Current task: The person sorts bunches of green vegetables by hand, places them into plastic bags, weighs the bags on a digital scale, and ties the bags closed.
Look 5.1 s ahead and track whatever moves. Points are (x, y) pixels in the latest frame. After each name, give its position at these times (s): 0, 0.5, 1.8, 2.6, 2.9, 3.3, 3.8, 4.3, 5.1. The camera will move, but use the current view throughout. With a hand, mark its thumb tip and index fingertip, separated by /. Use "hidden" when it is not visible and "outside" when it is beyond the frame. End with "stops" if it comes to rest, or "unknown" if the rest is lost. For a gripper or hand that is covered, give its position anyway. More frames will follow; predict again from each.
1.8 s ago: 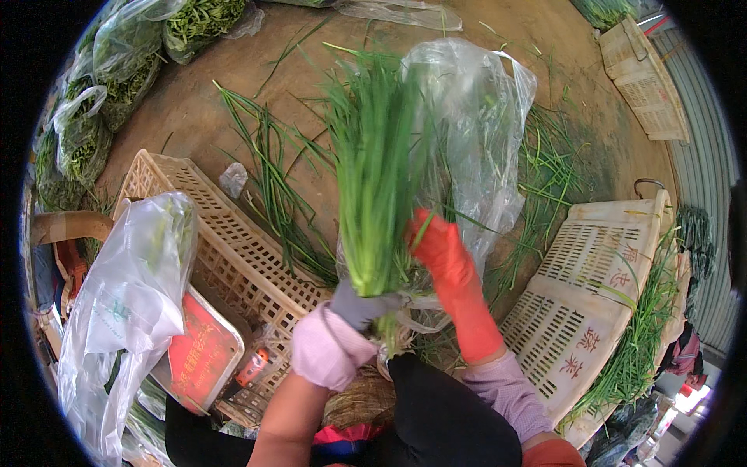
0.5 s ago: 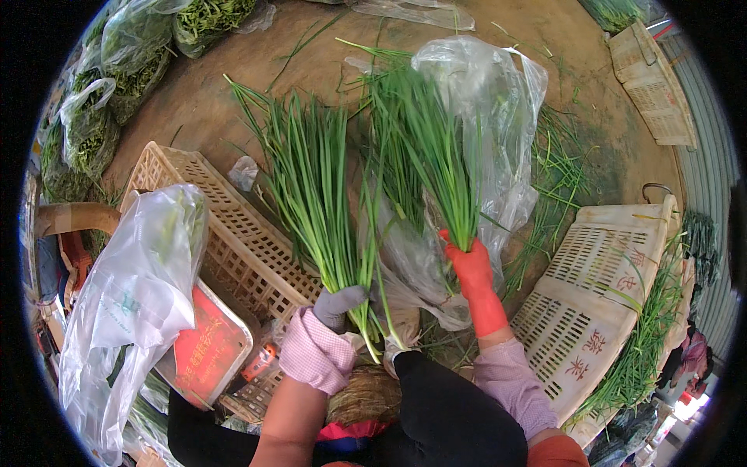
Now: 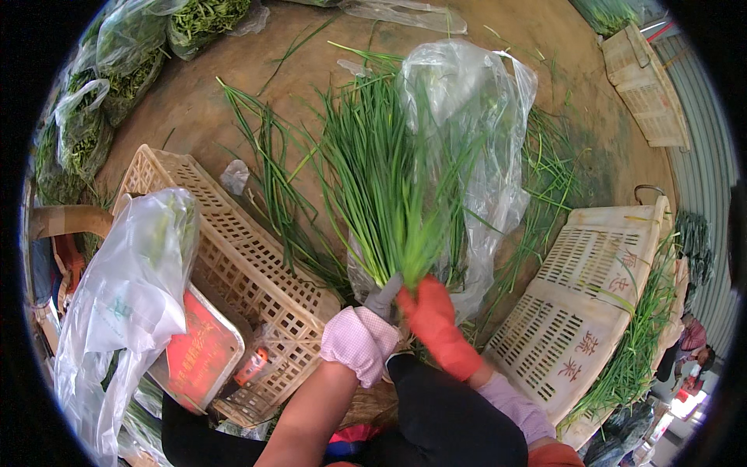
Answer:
large bunch of green chives: (368, 193) (329, 204) (343, 186) (401, 191) (383, 194) (378, 199) (403, 195) (429, 205) hidden
left hand: (398, 270)/(403, 264) (338, 289)/(353, 273) (369, 258)/(354, 239) (406, 278)/(411, 262) (390, 290)/(402, 277) (379, 281)/(394, 274) (409, 299)/(409, 270) (404, 324)/(402, 285) unknown
right hand: (399, 291)/(411, 274) (404, 248)/(427, 224) (457, 223)/(457, 199) (394, 282)/(438, 238) (368, 309)/(411, 244) (427, 287)/(420, 266) (418, 277)/(419, 221) (413, 276)/(393, 256) outside/(376, 426)

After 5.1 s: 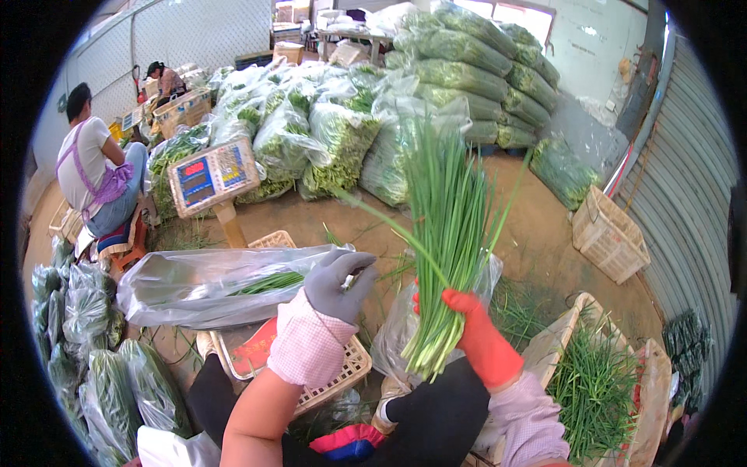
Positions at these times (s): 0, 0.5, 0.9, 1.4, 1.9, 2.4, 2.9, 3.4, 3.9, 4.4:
large bunch of green chives: (447, 245) (399, 277) (406, 287) (442, 284) (438, 251) (322, 218) (320, 169) (263, 314) (268, 302) (251, 292)
clear plastic bag with handles: (222, 286) (222, 286) (222, 286) (222, 286) (246, 275) (218, 317) (233, 324) (227, 300) (244, 300) (237, 220)
left hand: (370, 272)/(366, 259) (352, 297)/(343, 293) (323, 345)/(321, 339) (257, 336)/(238, 310) (147, 301)/(150, 296) (153, 338)/(159, 316) (145, 331)/(152, 309) (116, 321)/(117, 303) (125, 319)/(125, 304) (97, 283)/(99, 269)
right hand: (447, 296)/(424, 279) (395, 369)/(378, 341) (399, 369)/(394, 339) (423, 349)/(412, 330) (424, 302)/(394, 273) (271, 268)/(252, 239) (245, 241)/(259, 212) (299, 325)/(283, 300) (293, 276)/(291, 256) (327, 117)/(333, 101)

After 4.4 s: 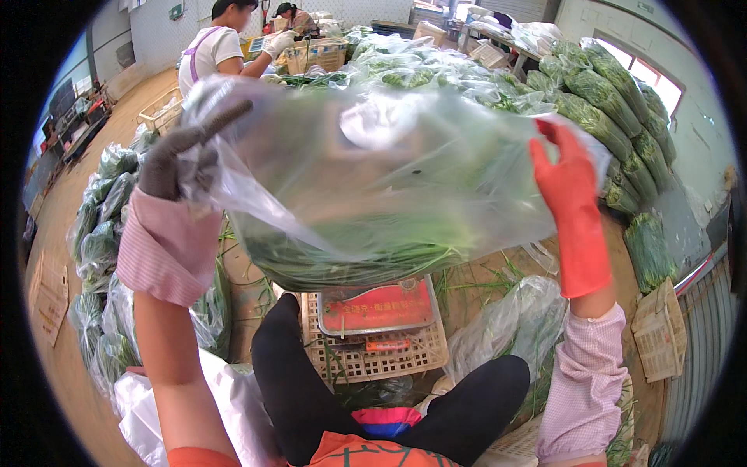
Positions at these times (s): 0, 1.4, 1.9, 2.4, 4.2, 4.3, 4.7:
large bunch of green chives: (362, 251) (400, 248) stops
clear plastic bag with handles: (385, 181) (369, 272) stops
small bunch of a few chive stalks: hidden (488, 371) (504, 362) (499, 357) (483, 332) (477, 337) (460, 298)
left hand: (205, 186)/(210, 172) (449, 391)/(445, 386) (479, 371)/(474, 364) (472, 377)/(470, 375) (468, 347)/(465, 346) (464, 350)/(461, 353) (455, 321)/(451, 320)
right hand: (540, 138)/(546, 126) (496, 356)/(500, 363) (516, 343)/(512, 341) (518, 341)/(510, 336) (501, 340)/(514, 343) (473, 340)/(492, 338) (509, 353)/(525, 352)

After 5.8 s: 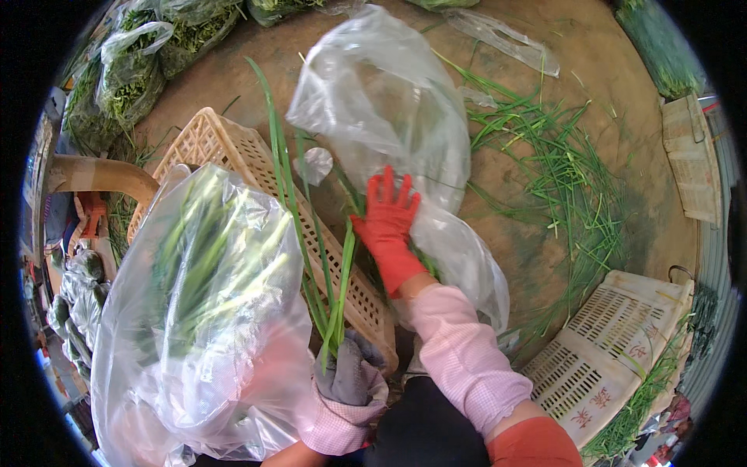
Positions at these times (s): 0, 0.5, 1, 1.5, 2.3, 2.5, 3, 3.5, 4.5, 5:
large bunch of green chives: (210, 257) (210, 257) (210, 257) (210, 257) (210, 257) (210, 257) (176, 309) (178, 319) stops
clear plastic bag with handles: (204, 313) (204, 313) (204, 313) (204, 313) (204, 313) (171, 320) (161, 316) (172, 420) stops
crumpled clear plastic bag: (403, 163) (584, 230) (707, 342) (573, 393) hidden hidden hidden hidden hidden hidden
small bunch of a few chive stalks: (321, 280) (329, 291) (329, 330) (361, 391) hidden (118, 443) hidden hidden hidden hidden
left hand: (346, 339)/(360, 345) (370, 385)/(364, 374) (356, 406)/(353, 383) (361, 443)/(371, 438) outside (153, 436)/(124, 422) unknown
right hand: (357, 215)/(378, 178) (579, 258)/(590, 238) (687, 383)/(696, 379) (507, 421)/(511, 415) outside (155, 454)/(136, 450) (208, 233)/(182, 190) outside (256, 425)/(256, 410) (262, 419)/(264, 406)

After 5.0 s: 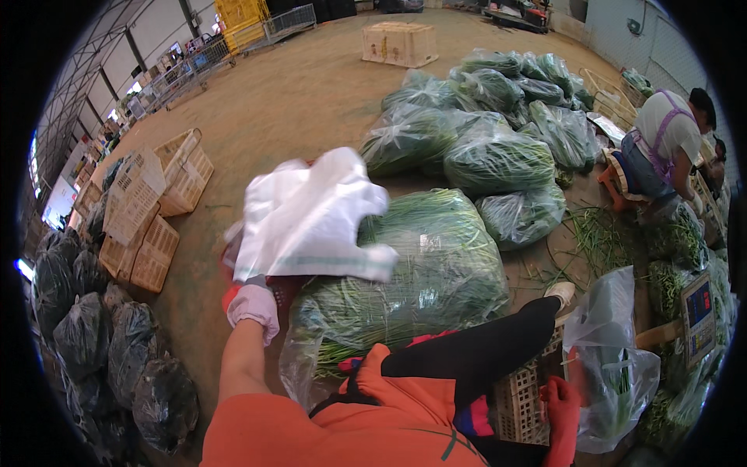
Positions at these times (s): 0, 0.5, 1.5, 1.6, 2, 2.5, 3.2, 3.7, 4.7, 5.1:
stack of white plastic bags: (313, 219) (232, 326) hidden hidden hidden (235, 358) stops
red plastic basket: (266, 263) (221, 366) hidden hidden hidden hidden hidden hidden hidden hidden
woven stool with colorful cushion: (467, 414) (467, 414) (467, 414) (467, 414) (470, 404) (426, 400) (400, 439) stops
left hand: (271, 319)/(269, 315) (278, 391)/(274, 394) (447, 293)/(463, 274) (449, 295)/(464, 278) (465, 271)/(471, 260) (502, 228)/(498, 220) (537, 271)/(531, 269) (559, 315)/(551, 314) unknown
right hand: (553, 383)/(550, 381) (547, 390)/(545, 390) (524, 445)/(532, 426) (535, 436)/(541, 423) (559, 429)/(553, 423) (491, 436)/(489, 431) outside outside outside outside

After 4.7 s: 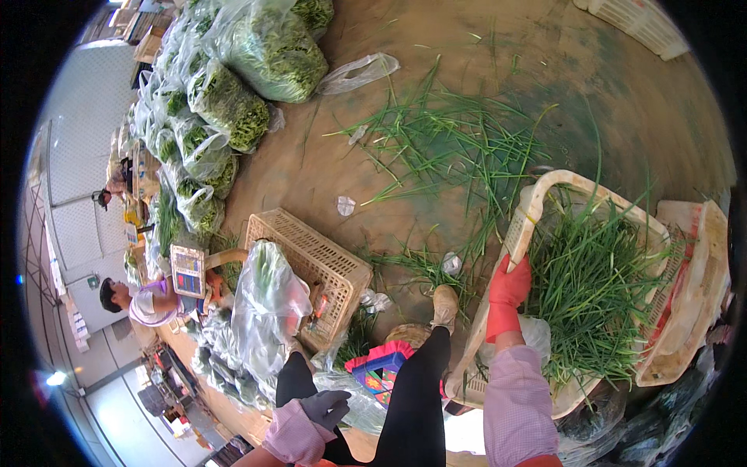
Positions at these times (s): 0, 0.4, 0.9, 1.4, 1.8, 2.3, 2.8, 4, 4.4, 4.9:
cream plastic crate of chive scraps: (566, 292) (560, 287) (568, 278) (560, 276) (542, 280) (508, 306) (511, 308) (517, 306) stops
pile of loose chive scraps: (418, 266) (418, 266) (418, 266) (418, 266) (418, 266) (418, 266) (453, 278) (484, 219) (464, 221) (464, 221)
left hand: (346, 412)/(346, 400) (337, 406)/(343, 386) (303, 225)/(312, 217) (313, 187)/(323, 183) (434, 198)/(460, 206) (531, 217)/(553, 236) (547, 194)/(566, 210) (529, 211)/(554, 234) stops
right hand: (508, 255)/(522, 252) (509, 259)/(524, 254) (516, 283)/(535, 279) (508, 283)/(535, 275) (407, 294)/(416, 298) (373, 318)/(364, 327) (438, 230)/(446, 243) (482, 205)/(495, 221) (458, 299)/(463, 307) (430, 327)/(433, 337)

